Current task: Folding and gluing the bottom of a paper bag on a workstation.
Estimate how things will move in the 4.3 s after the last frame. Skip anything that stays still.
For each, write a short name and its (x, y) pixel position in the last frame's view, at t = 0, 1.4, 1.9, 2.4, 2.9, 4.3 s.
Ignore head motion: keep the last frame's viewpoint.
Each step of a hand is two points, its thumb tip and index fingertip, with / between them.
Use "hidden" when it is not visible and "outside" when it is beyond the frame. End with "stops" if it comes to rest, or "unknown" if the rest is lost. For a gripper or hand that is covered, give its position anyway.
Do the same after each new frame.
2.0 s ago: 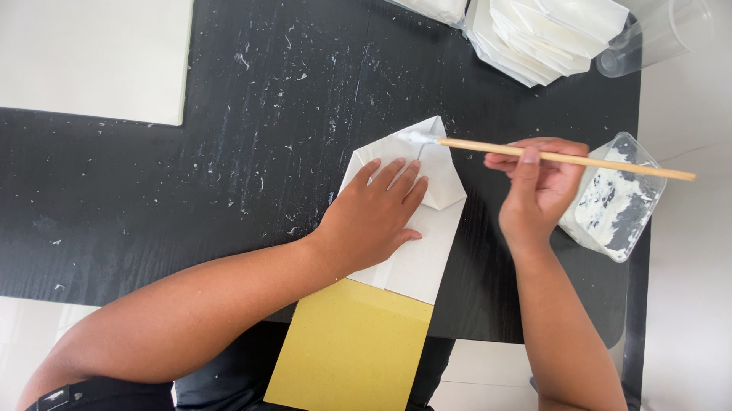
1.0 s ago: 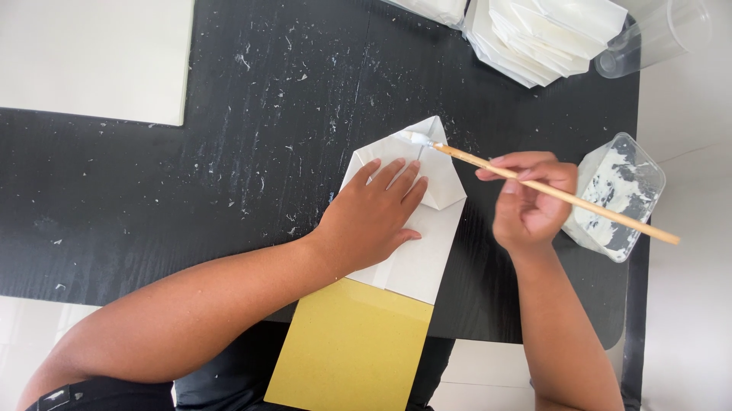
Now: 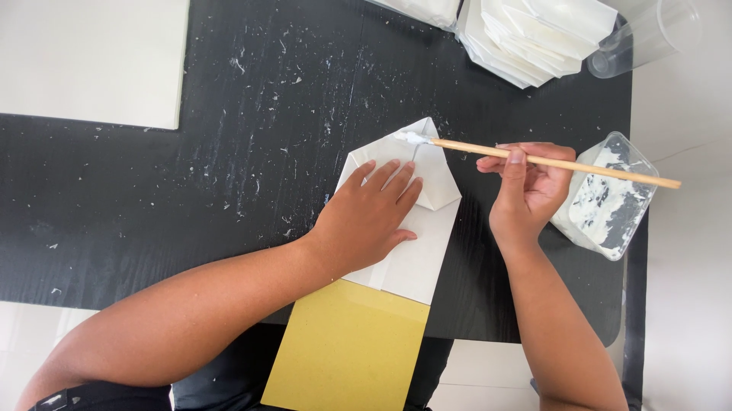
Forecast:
wooden glue brush: (538, 160) (549, 180) (535, 183) (573, 185) (554, 180) (585, 203)
left hand: (416, 236)/(418, 185) (416, 236)/(417, 183) (416, 236)/(417, 184) (424, 235)/(422, 165) (431, 224)/(423, 162) (427, 218)/(426, 159)
right hand: (519, 151)/(526, 151) (522, 167)/(536, 162) (505, 166)/(516, 167) (548, 168)/(564, 167) (520, 167)/(537, 171) (547, 187)/(560, 189)

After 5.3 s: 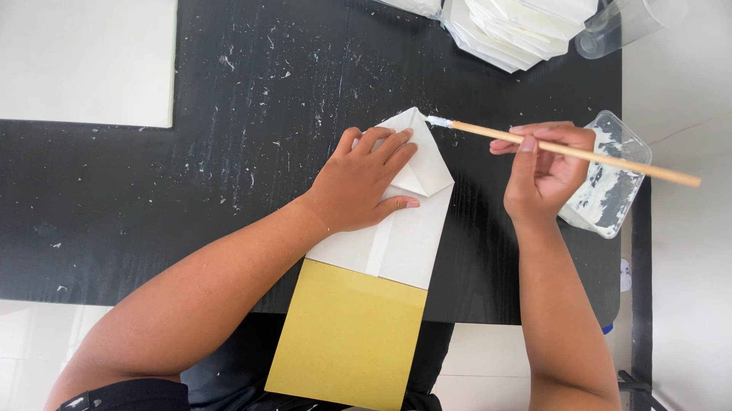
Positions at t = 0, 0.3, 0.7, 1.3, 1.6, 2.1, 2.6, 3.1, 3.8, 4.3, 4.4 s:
wooden glue brush: (560, 150) (535, 171) (539, 178) (552, 184) (570, 141) (524, 130) (464, 180) (466, 197) (469, 188) (484, 185) (482, 190)
right hand: (532, 136)/(541, 135) (506, 159)/(514, 167) (507, 164)/(513, 176) (542, 177)/(539, 176) (571, 141)/(555, 141) (514, 162)/(506, 150) (475, 205)/(472, 193) (476, 220)/(473, 206) (482, 207)/(476, 192) (505, 214)/(493, 193) (503, 213)/(489, 194)

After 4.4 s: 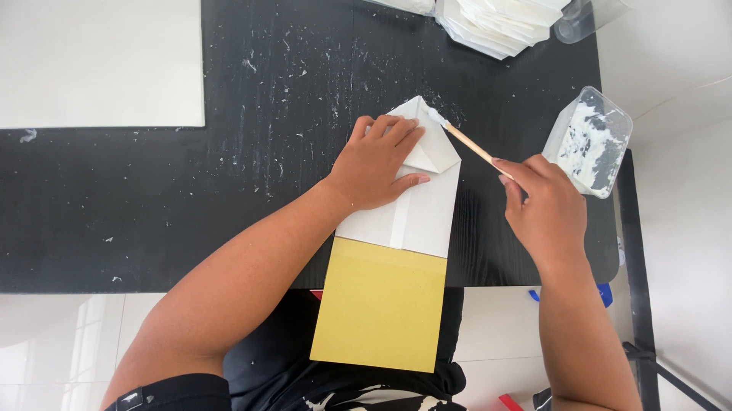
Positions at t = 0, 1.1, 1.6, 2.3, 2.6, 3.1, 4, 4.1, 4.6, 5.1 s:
wooden glue brush: (492, 161) (479, 128) (510, 132) (547, 132) (541, 163) (631, 178) (612, 196) stops
white paper bag with yellow card insert: (392, 228) (390, 228) (389, 229) (393, 227) (394, 227) (398, 226) (398, 228) (397, 225) (390, 238) (381, 254)
left hand: (427, 177)/(420, 130) (426, 190)/(416, 141) (426, 186)/(414, 137) (427, 182)/(418, 132) (426, 182)/(415, 137) (426, 180)/(423, 132) (407, 142)/(395, 93) (409, 147)/(396, 91) (409, 156)/(401, 90) (396, 172)/(386, 93)
right hand: (513, 180)/(498, 164) (516, 135)/(487, 134) (556, 141)/(519, 141) (577, 148)/(551, 136) (543, 175)/(533, 172) (648, 203)/(627, 184) (426, 161)/(456, 127) (425, 160)/(454, 132) (417, 169)/(442, 142) (414, 191)/(439, 149)

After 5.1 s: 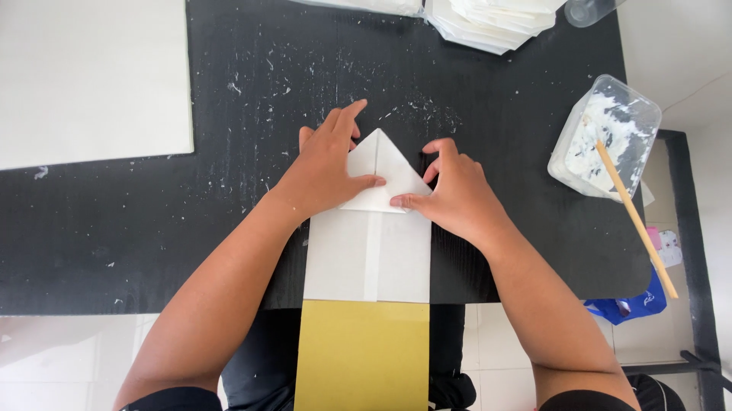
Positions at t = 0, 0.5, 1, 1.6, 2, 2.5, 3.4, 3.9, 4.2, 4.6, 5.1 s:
white paper bag with yellow card insert: (367, 272) (366, 272) (384, 240) (389, 237) stops
left hand: (380, 186)/(365, 105) (375, 198)/(365, 112) (388, 160)/(371, 79) (388, 156)/(379, 83) (360, 126)/(374, 94) (377, 175)/(378, 140) (378, 174)/(377, 161) (373, 170)/(363, 129) (372, 170)/(358, 140) (376, 173)/(370, 136) (369, 173)/(364, 153)
right hand: (400, 205)/(428, 159) (394, 210)/(411, 172) (392, 166)/(403, 120) (396, 158)/(402, 96) (395, 159)/(400, 105) (391, 155)/(385, 143) (392, 157)/(388, 155) (403, 147)/(401, 139) (409, 143)/(405, 131) (405, 150)/(400, 137) (403, 151)/(403, 157)

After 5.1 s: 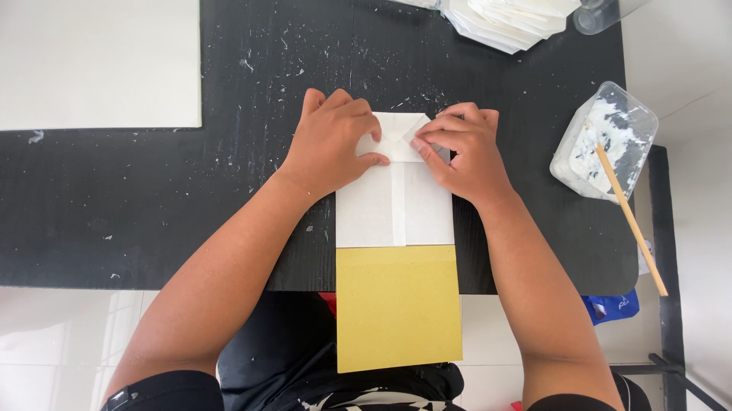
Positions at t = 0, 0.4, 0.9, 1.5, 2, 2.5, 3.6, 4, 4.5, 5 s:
white paper bag with yellow card insert: (396, 231) (393, 231) (394, 231) (394, 231) (394, 231) (394, 231) (395, 233) (395, 232) (392, 213) (393, 215)
left hand: (380, 160)/(377, 140) (382, 161)/(385, 135) (381, 161)/(381, 133) (387, 164)/(389, 139) (388, 162)/(391, 131) (378, 162)/(377, 142) (385, 164)/(384, 138) (384, 162)/(386, 138) (384, 142)/(389, 117) (384, 144)/(392, 123)
right hand: (415, 140)/(415, 147) (410, 149)/(403, 131) (409, 147)/(404, 138) (409, 148)/(404, 138) (411, 149)/(412, 138) (410, 148)/(405, 145) (409, 149)/(410, 144) (410, 147)/(410, 136) (412, 131)/(409, 122) (413, 133)/(408, 123)

